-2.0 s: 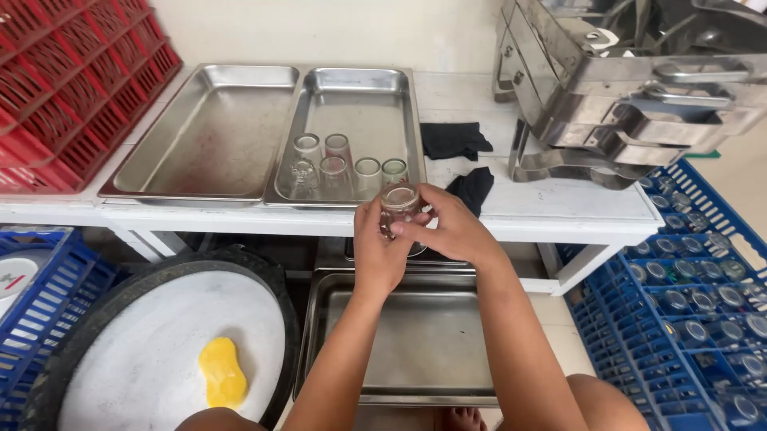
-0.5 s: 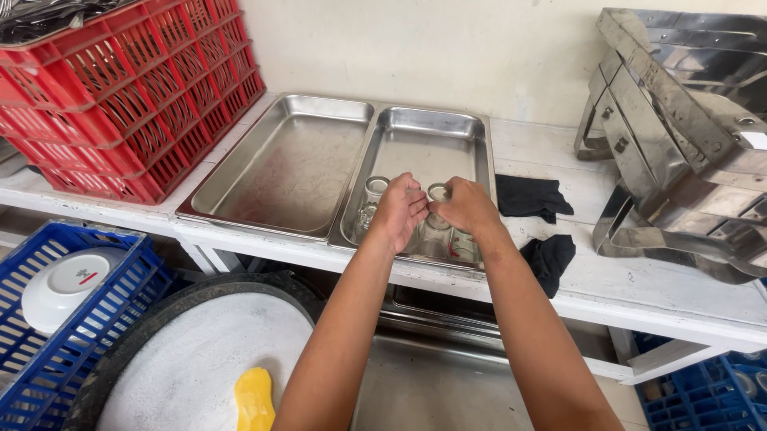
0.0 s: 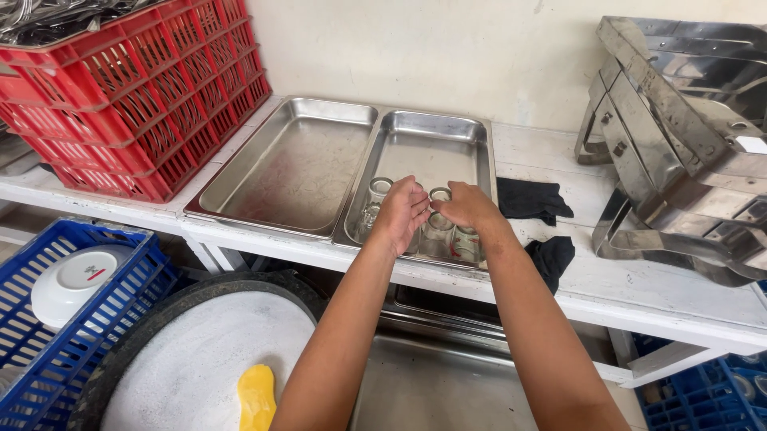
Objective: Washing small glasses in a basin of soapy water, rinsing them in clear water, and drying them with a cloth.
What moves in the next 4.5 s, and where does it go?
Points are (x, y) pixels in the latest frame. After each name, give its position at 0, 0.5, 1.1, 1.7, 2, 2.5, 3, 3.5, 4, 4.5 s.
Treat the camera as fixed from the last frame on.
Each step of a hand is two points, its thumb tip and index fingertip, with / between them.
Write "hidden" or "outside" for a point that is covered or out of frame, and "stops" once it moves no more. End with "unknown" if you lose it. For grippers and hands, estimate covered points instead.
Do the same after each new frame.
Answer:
yellow sponge: (256, 400) (256, 400) (256, 400) (284, 349) (272, 352) (261, 360) (256, 385) (220, 401) (183, 389) (193, 406)
small clear faceted glass: hidden hidden hidden hidden hidden hidden (211, 407) (164, 405) (155, 394) (174, 387)
left hand: (421, 183)/(411, 175) (336, 209)/(336, 200) (230, 323)/(228, 322) (264, 405)/(249, 398) (259, 428)/(252, 421) (238, 428)/(227, 425) (204, 408)/(208, 415) (173, 398)/(169, 403) (156, 371)/(152, 405) (182, 369)/(169, 388)
right hand: (434, 204)/(453, 189) (371, 236)/(377, 216) (266, 412)/(275, 379) (269, 388)/(276, 345) (258, 385)/(265, 345) (252, 393)/(255, 351) (246, 384)/(257, 356) (213, 402)/(219, 380) (203, 403)/(179, 394) outside/(192, 405)

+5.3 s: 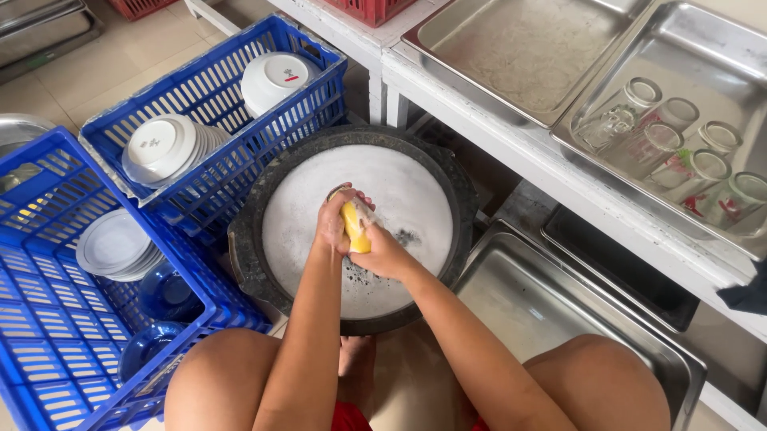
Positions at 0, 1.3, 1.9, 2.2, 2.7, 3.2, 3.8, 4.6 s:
small clear faceted glass: (349, 207) (359, 213) (364, 219) (352, 210) (361, 212) (355, 210) (357, 212) (364, 209)
left hand: (354, 191)/(347, 185) (350, 185)/(350, 191) (361, 191)/(346, 188) (345, 187)/(342, 179) (350, 183)/(356, 179) (339, 178)/(351, 179) (333, 174)/(356, 182) (372, 187)/(360, 189)
right hand: (353, 256)/(353, 220) (382, 243)/(366, 224) (375, 255)/(371, 241) (353, 254)/(352, 236) (352, 258)/(357, 245) (358, 262)/(349, 233) (371, 263)/(358, 226) (376, 259)/(360, 226)

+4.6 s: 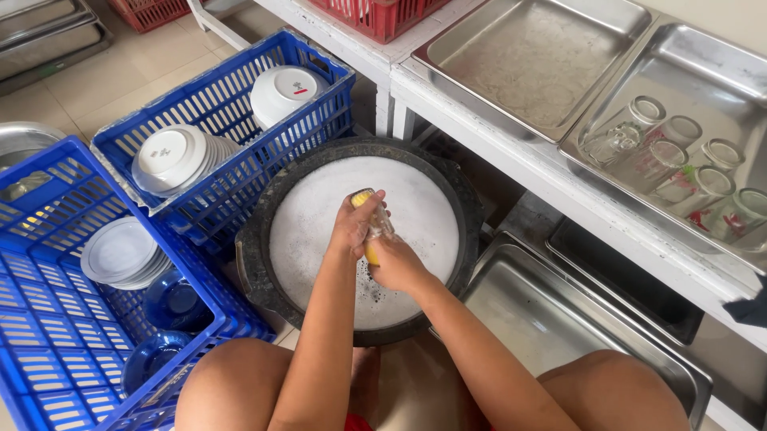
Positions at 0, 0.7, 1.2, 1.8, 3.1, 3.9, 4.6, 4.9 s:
yellow sponge: (370, 237) (378, 227) (370, 229) (376, 227) (390, 189) (396, 200) (402, 192) (393, 196)
small clear faceted glass: (372, 213) (371, 206) (362, 205) (366, 199) (372, 205) (380, 209) (381, 204) (386, 217)
left hand: (380, 192)/(367, 194) (364, 186)/(378, 187) (349, 186)/(362, 183) (367, 187)/(369, 191) (357, 175)/(372, 180) (370, 177)/(381, 192) (385, 178)/(378, 187) (372, 175)/(381, 200)
right hand: (381, 264)/(366, 231) (369, 245)/(369, 210) (364, 251)/(360, 213) (372, 252)/(369, 214) (389, 228)/(383, 179) (400, 235)/(406, 175) (400, 215)/(417, 184) (406, 213)/(403, 190)

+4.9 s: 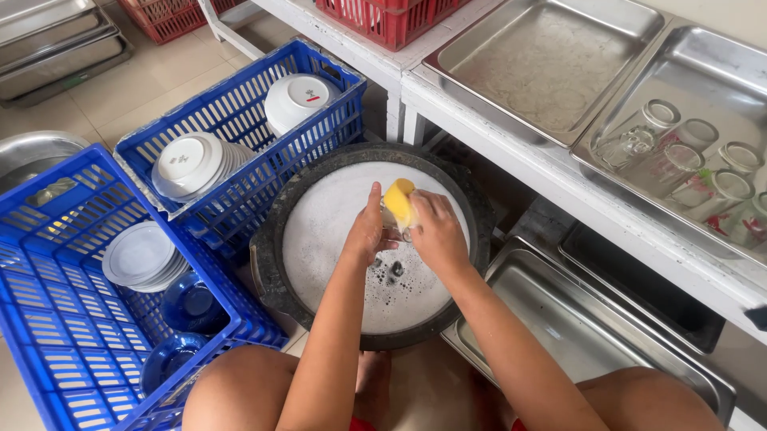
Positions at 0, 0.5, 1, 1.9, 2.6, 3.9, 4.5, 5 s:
yellow sponge: (399, 201) (412, 199) (418, 205) (410, 206) (400, 216) (405, 213) (410, 219) (419, 219)
small clear faceted glass: (393, 223) (393, 211) (391, 209) (390, 219) (393, 233) (389, 214) (389, 215) (364, 216)
left hand: (378, 181)/(388, 205) (374, 187)/(386, 192) (391, 194)/(393, 201) (384, 204)/(390, 208) (370, 204)/(389, 228) (381, 203)/(398, 209) (382, 207)/(391, 209) (347, 204)/(365, 206)
right hand: (412, 218)/(409, 196) (418, 220)/(423, 199) (414, 222)/(422, 210) (417, 225)/(418, 211) (418, 229)/(411, 211) (408, 225)/(409, 189) (410, 239)/(416, 207) (442, 208)/(430, 199)

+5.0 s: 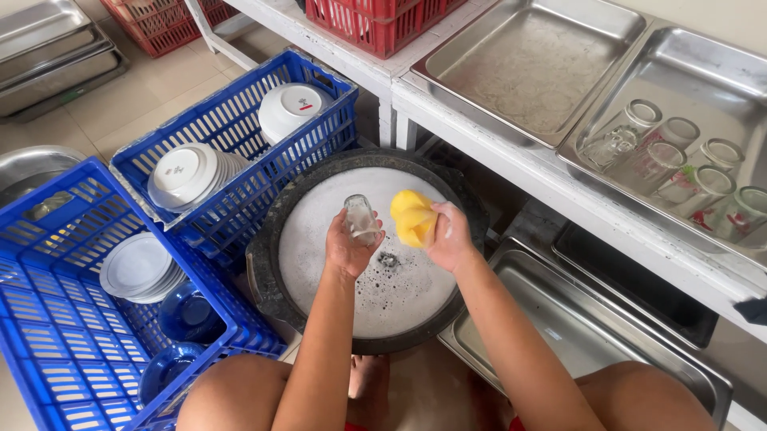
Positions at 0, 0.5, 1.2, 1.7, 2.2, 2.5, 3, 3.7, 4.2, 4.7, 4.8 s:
yellow sponge: (413, 219) (386, 218) (382, 214) (376, 227) (388, 215) (380, 224) (388, 212) (392, 213) (377, 231) (392, 211) (390, 214)
small clear faceted glass: (360, 218) (376, 236) (371, 229) (370, 218) (372, 217) (370, 217) (371, 224) (377, 219) (384, 215) (375, 227) (375, 227)
left hand: (342, 206)/(360, 208) (361, 205)/(378, 211) (356, 203)/(379, 214) (354, 199)/(377, 210) (354, 201)/(374, 202) (352, 201)/(379, 209) (362, 207)/(370, 201) (359, 206)/(375, 208) (366, 210)/(383, 217) (360, 204)/(380, 213) (360, 204)/(379, 212)
right hand: (436, 207)/(425, 198) (395, 234)/(380, 210) (387, 231)/(372, 209) (382, 246)/(365, 235) (390, 234)/(374, 212) (385, 243)/(365, 228) (388, 233)/(371, 211) (393, 233)/(378, 210) (381, 250)/(360, 236) (391, 232)/(376, 207) (389, 237)/(369, 214)

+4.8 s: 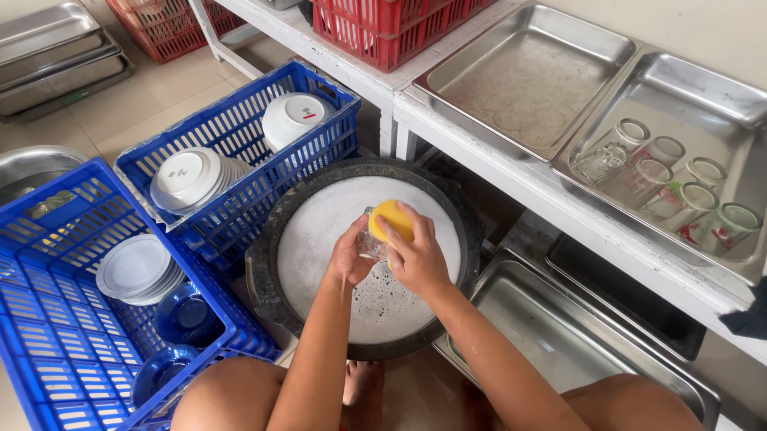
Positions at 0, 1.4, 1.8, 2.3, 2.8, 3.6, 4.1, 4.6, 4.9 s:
yellow sponge: (391, 223) (391, 223) (396, 216) (390, 219) (394, 219) (394, 218) (394, 221) (413, 271) (417, 291)
small clear faceted glass: (374, 236) (375, 227) (378, 226) (378, 231) (378, 231) (380, 231) (382, 235) (382, 224) (412, 223)
left hand: (361, 212)/(378, 221) (370, 231)/(382, 214) (393, 238)/(376, 205) (389, 242)/(378, 209) (391, 239)/(379, 207) (391, 241)/(381, 208) (393, 243)/(381, 209) (398, 240)/(375, 207) (432, 234)/(401, 207)
right hand: (389, 245)/(371, 222) (397, 240)/(379, 217) (396, 232)/(388, 209) (392, 236)/(374, 218) (399, 234)/(381, 215) (396, 235)/(380, 213) (399, 238)/(380, 215) (411, 272)/(404, 252) (434, 260)/(437, 235)

